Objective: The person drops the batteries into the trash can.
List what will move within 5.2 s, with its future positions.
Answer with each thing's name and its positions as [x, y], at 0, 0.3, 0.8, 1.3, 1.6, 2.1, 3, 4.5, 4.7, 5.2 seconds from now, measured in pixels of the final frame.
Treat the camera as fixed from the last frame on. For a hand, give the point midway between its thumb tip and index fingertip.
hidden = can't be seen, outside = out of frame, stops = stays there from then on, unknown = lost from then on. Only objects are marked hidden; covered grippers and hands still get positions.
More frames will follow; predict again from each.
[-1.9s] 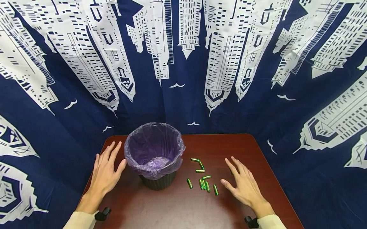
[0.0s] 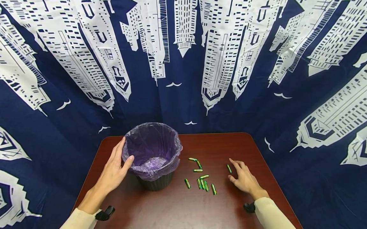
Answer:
small trash can with purple liner: [152, 156] [152, 156] [152, 156] [152, 156] [152, 156] [153, 156] [160, 157] stops
green and gold battery: [229, 169] [229, 169] [229, 169] [229, 169] [229, 169] [229, 170] [227, 172] [208, 147] [203, 144] [187, 135]
right hand: [233, 168] [232, 167] [232, 167] [231, 168] [231, 169] [232, 170] [230, 172] [211, 148] [206, 143] [190, 136]

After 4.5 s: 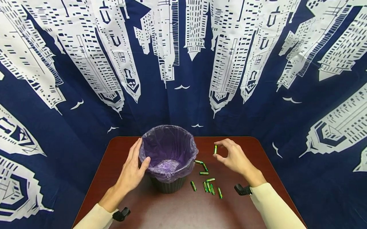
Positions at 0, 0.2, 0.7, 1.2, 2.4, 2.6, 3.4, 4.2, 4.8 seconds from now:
green and gold battery: [216, 149] [211, 146] [196, 136] [183, 133] hidden hidden hidden hidden hidden
right hand: [218, 150] [214, 145] [198, 137] [186, 134] [172, 135] [174, 135] [187, 134] [205, 139] [209, 153]

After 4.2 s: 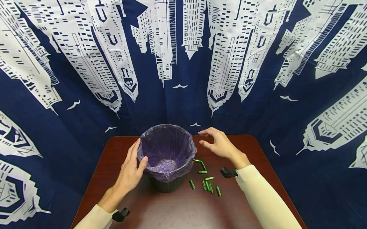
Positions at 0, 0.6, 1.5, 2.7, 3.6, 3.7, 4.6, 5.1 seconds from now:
green and gold battery: [209, 178] [209, 178] [209, 178] [209, 177] [211, 175] [211, 174] [208, 156] [204, 143]
right hand: [203, 138] [208, 152] [212, 171] [214, 178] [216, 176] [216, 175] [214, 157] [211, 145]

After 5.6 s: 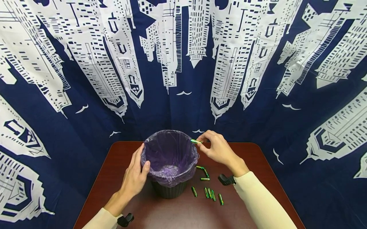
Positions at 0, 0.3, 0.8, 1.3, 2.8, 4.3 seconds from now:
green and gold battery: [196, 141] [187, 139] [177, 138] [171, 139] hidden [163, 173]
right hand: [202, 144] [193, 141] [184, 139] [179, 140] [192, 140] [218, 165]

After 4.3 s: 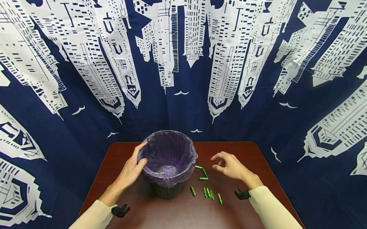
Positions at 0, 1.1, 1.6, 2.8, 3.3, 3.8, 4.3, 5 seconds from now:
green and gold battery: [220, 198] [220, 198] [220, 198] [220, 197] [220, 197] [220, 195] [218, 187] [212, 172]
right hand: [216, 164] [222, 195] [222, 198] [222, 199] [222, 198] [222, 196] [221, 187] [215, 172]

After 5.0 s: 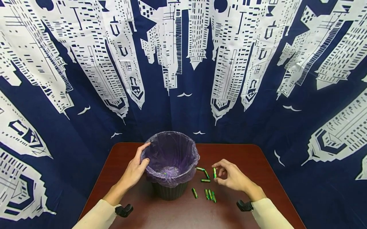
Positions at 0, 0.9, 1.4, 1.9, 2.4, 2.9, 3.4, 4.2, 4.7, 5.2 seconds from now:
green and gold battery: [214, 173] [207, 151] [197, 141] [187, 136] [179, 136] [176, 172] stops
right hand: [217, 174] [210, 152] [200, 143] [189, 137] [182, 137] [181, 139] [183, 140] [190, 141] [201, 143] [210, 151]

